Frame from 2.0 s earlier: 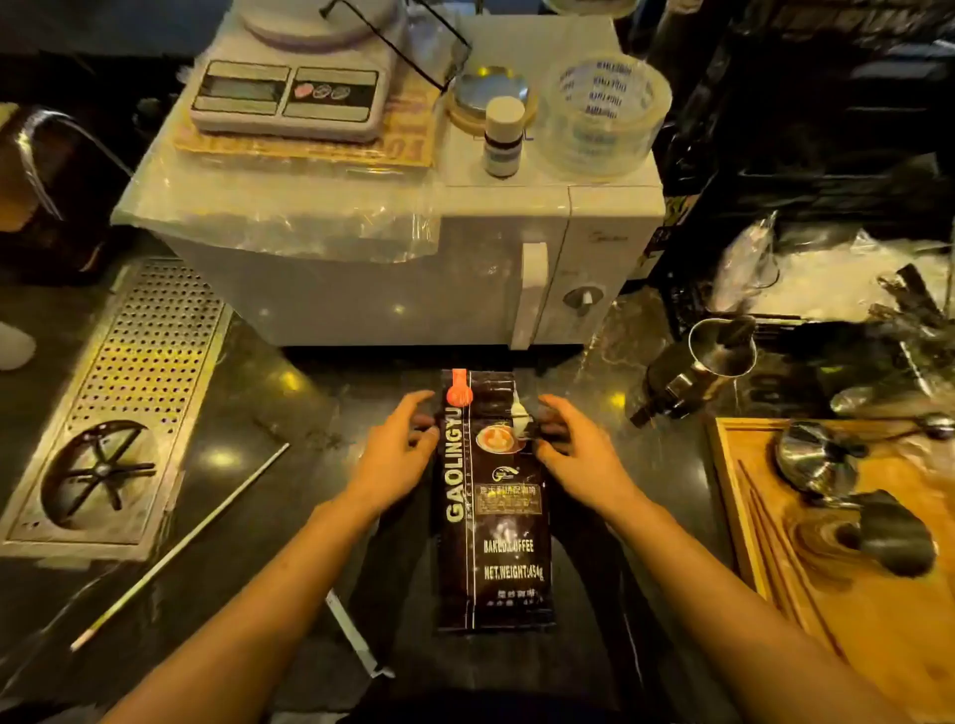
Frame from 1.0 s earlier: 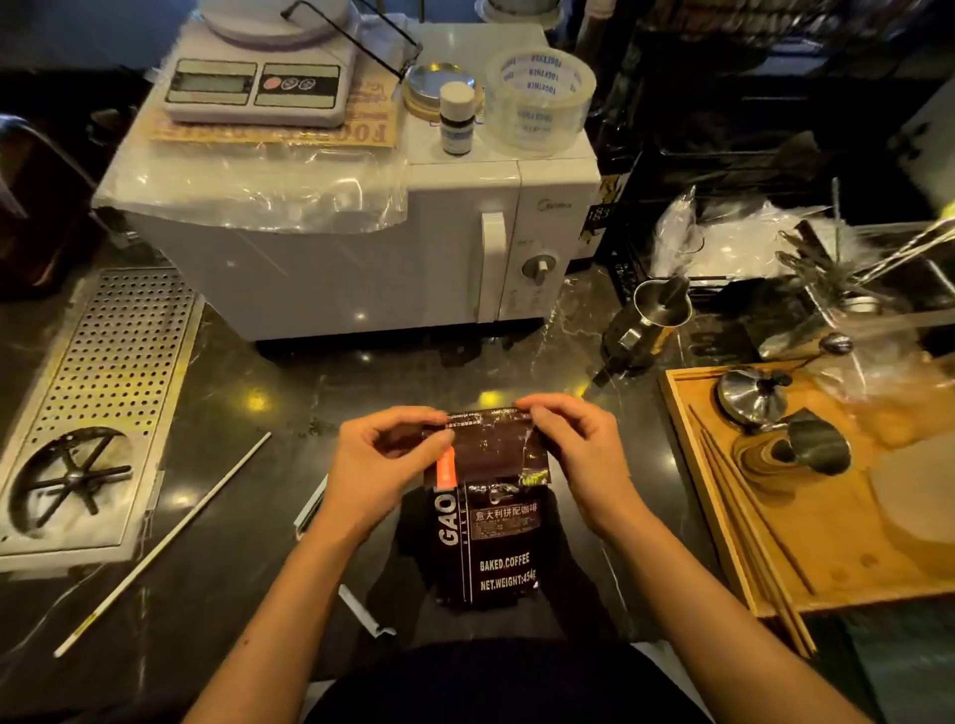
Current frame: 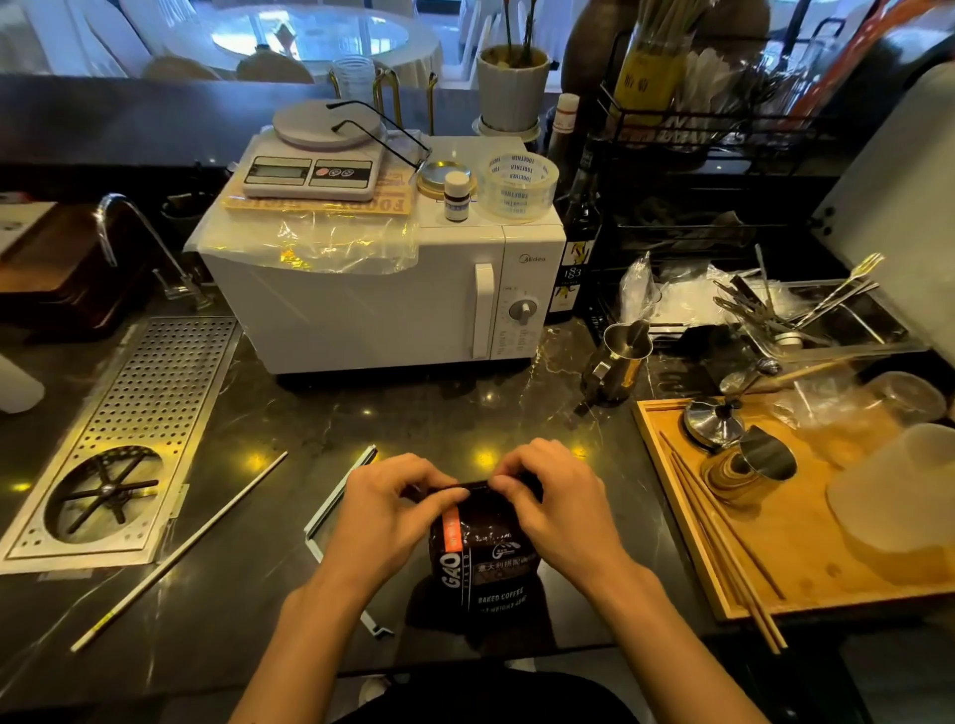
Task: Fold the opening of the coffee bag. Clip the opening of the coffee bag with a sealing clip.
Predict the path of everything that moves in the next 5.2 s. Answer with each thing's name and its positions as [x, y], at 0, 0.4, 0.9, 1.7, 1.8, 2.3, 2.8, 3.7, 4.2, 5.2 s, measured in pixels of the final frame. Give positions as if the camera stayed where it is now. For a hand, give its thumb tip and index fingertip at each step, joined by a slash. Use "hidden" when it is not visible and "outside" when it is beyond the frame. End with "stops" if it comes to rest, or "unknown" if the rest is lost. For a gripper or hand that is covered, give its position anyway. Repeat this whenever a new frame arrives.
dark brown coffee bag with orange label: [486, 551] [489, 553] [490, 556] [489, 547] [489, 547] [483, 546] [480, 537] [489, 530] [464, 542] [156, 590]
light blue sealing clip: [315, 525] [315, 525] [315, 525] [315, 525] [315, 525] [315, 525] [315, 525] [315, 525] [315, 525] [362, 489]
left hand: [466, 492]/[458, 494] [459, 500]/[461, 496] [448, 503]/[445, 494] [484, 494]/[484, 488] [484, 492]/[486, 488] [458, 486]/[460, 474] [439, 479]/[441, 468] [456, 490]/[459, 474] [420, 533]/[421, 506] [123, 574]/[103, 552]
right hand: [495, 480]/[500, 483] [512, 487]/[520, 490] [523, 490]/[523, 489] [503, 486]/[505, 483] [498, 486]/[502, 488] [504, 472]/[509, 478] [519, 471]/[517, 469] [510, 478]/[509, 475] [502, 460]/[482, 456] [331, 537]/[335, 515]

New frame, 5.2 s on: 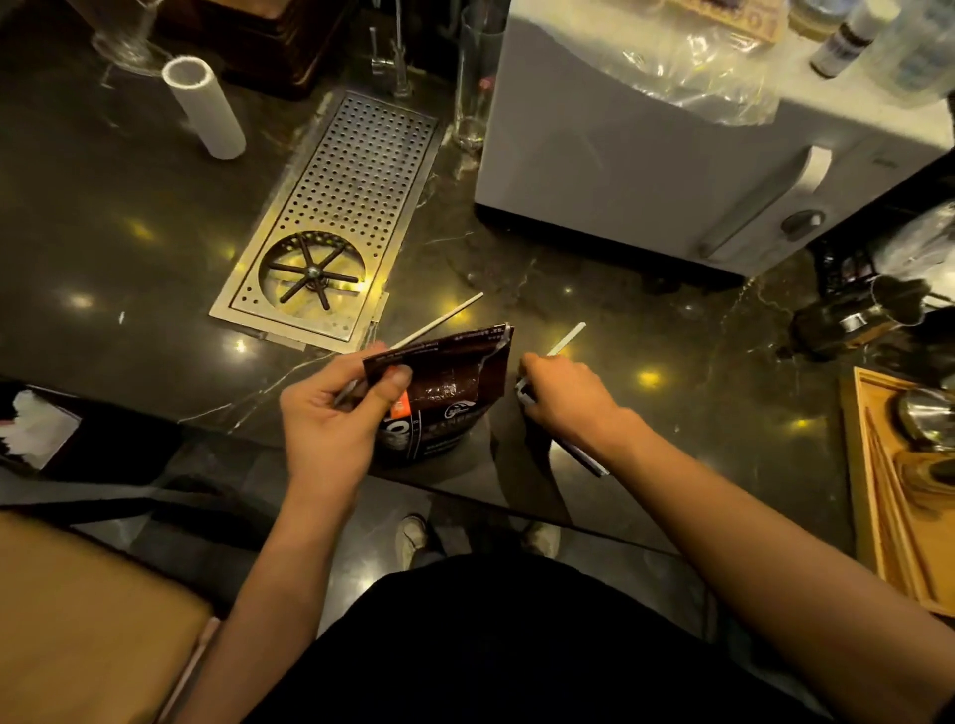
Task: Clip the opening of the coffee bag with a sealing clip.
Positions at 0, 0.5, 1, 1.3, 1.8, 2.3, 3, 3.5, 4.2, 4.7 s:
dark brown coffee bag with orange label: [440, 400] [519, 392] [702, 406] [709, 407] [702, 406] [702, 409] [696, 406] [706, 409] stops
light blue sealing clip: [555, 358] [653, 367] [701, 383] [701, 372] [692, 355] [700, 351] [700, 346] [707, 350] [662, 353] [687, 356]
left hand: [402, 372]/[396, 347] [503, 353]/[506, 333] [684, 357]/[691, 361] [689, 354]/[699, 344] [681, 359]/[643, 317] [685, 363]/[670, 328] [662, 345]/[655, 342] [676, 358]/[643, 343] [661, 369]/[635, 346] [668, 366]/[644, 348]
right hand: [528, 394]/[532, 375] [699, 367]/[691, 336] [773, 372]/[762, 355] [774, 366]/[755, 355] [755, 356]/[747, 344] [753, 357]/[746, 349] [750, 353]/[744, 347] [746, 360]/[745, 336] [679, 359]/[663, 331] [721, 360]/[710, 342]

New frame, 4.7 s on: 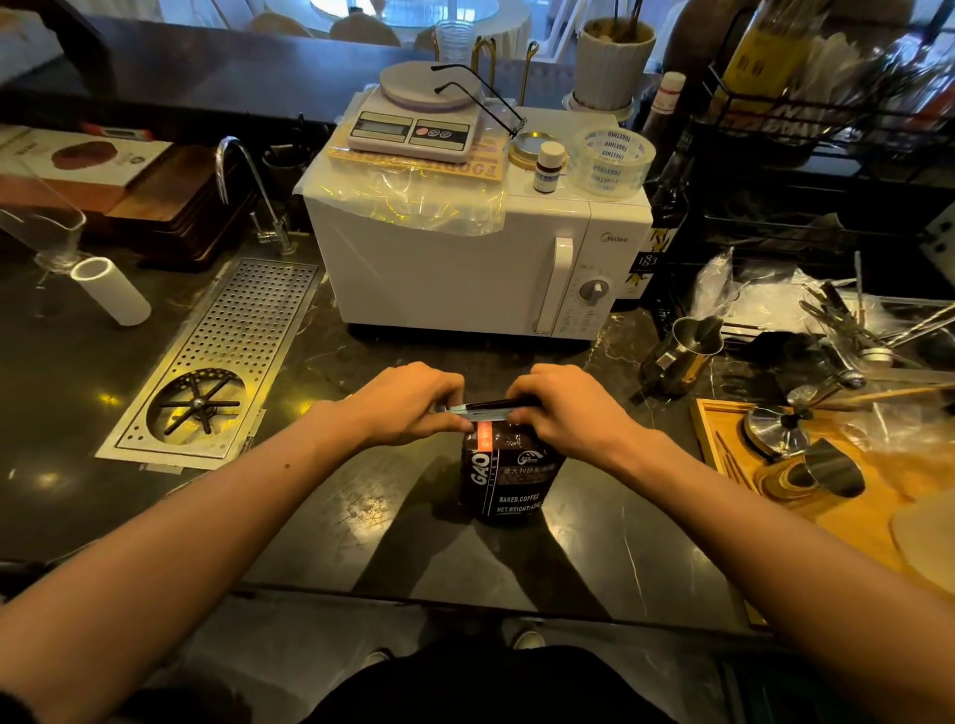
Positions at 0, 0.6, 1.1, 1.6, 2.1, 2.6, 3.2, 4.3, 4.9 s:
light blue sealing clip: [491, 412] [506, 399] [507, 404] stops
left hand: [469, 423]/[449, 412] [465, 403]/[453, 409] [463, 400]/[461, 407] [515, 413]/[510, 401] [509, 412]/[508, 398] [483, 393]/[489, 394] [489, 392]/[482, 372] [504, 386]/[500, 391] [488, 371]/[501, 384]
right hand: [507, 409]/[502, 396] [554, 400]/[552, 382] [561, 401]/[553, 387] [561, 406]/[555, 392] [527, 406]/[525, 392] [551, 395]/[545, 387] [548, 390]/[541, 382] [530, 385]/[532, 387] [550, 377]/[532, 382]

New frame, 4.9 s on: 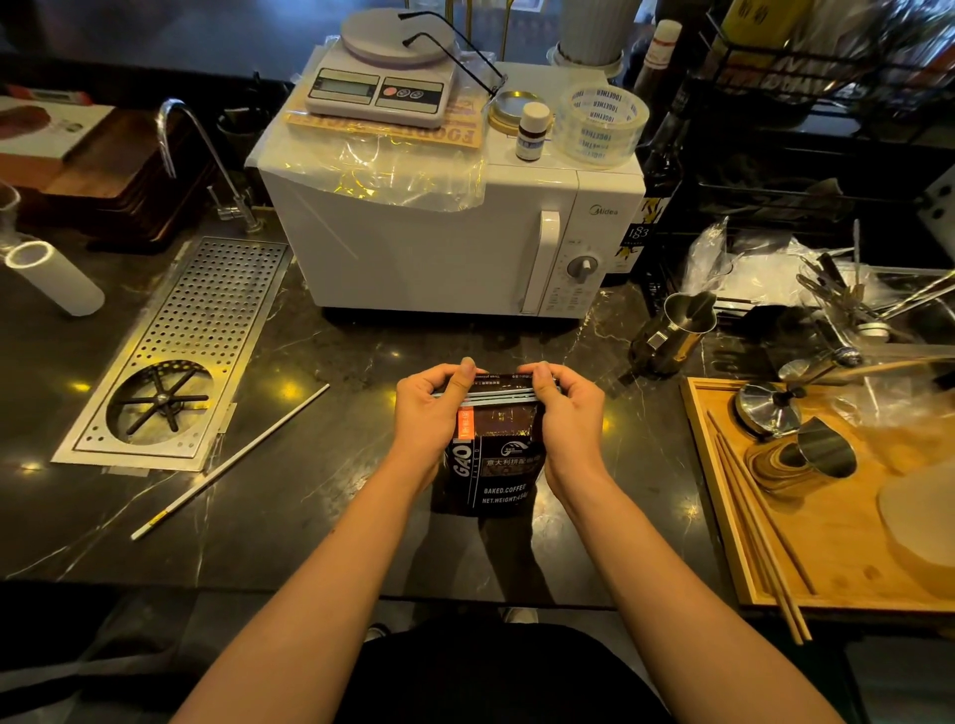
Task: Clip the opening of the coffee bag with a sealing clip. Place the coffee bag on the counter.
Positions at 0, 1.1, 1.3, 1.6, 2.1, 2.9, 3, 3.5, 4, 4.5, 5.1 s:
dark brown coffee bag with orange label: [497, 448] [498, 446] [499, 449] [500, 440] [500, 436] [653, 377] [701, 381] outside hidden hidden hidden
light blue sealing clip: [498, 396] [495, 395] [495, 395] [495, 386] [495, 381] [660, 316] [718, 320] outside hidden hidden hidden
left hand: [471, 361]/[485, 374] [476, 378]/[465, 366] [499, 431]/[459, 383] [495, 478]/[456, 416] [487, 481]/[446, 414] [626, 433]/[590, 342] [656, 440]/[629, 340] outside unknown
right hand: [538, 366]/[519, 371] [548, 372]/[527, 377] [525, 405]/[538, 379] [522, 446]/[545, 406] [506, 480]/[545, 412] [648, 435]/[731, 375] [684, 443]/[785, 388] outside unknown

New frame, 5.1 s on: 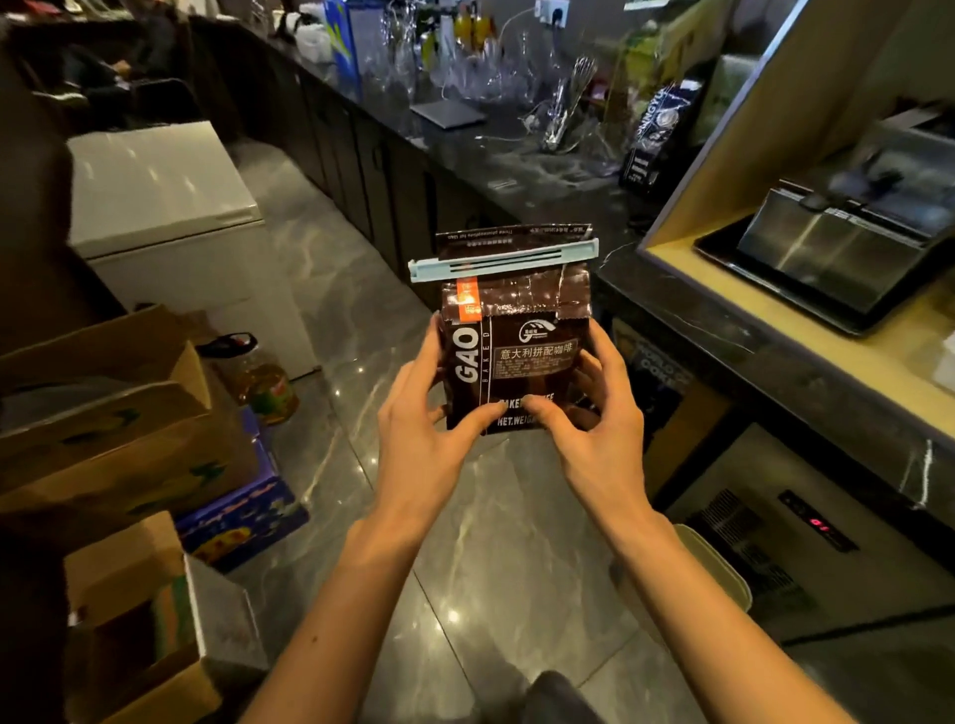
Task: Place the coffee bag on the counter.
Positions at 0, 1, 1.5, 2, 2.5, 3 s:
dark brown coffee bag with orange label: [515, 330] [570, 126] [594, 139] [617, 173] [627, 172] [627, 170]
light blue sealing clip: [504, 261] [574, 94] [605, 115] [628, 155] [640, 156] [638, 156]
left hand: [504, 395]/[439, 307] [553, 158]/[537, 115] [572, 156]/[570, 121] [598, 185]/[603, 166] [605, 183]/[613, 166] [604, 183]/[611, 163]
right hand: [526, 389]/[583, 311] [565, 157]/[600, 117] [581, 162]/[614, 148] [607, 185]/[634, 181] [611, 183]/[642, 180] [610, 185]/[644, 172]

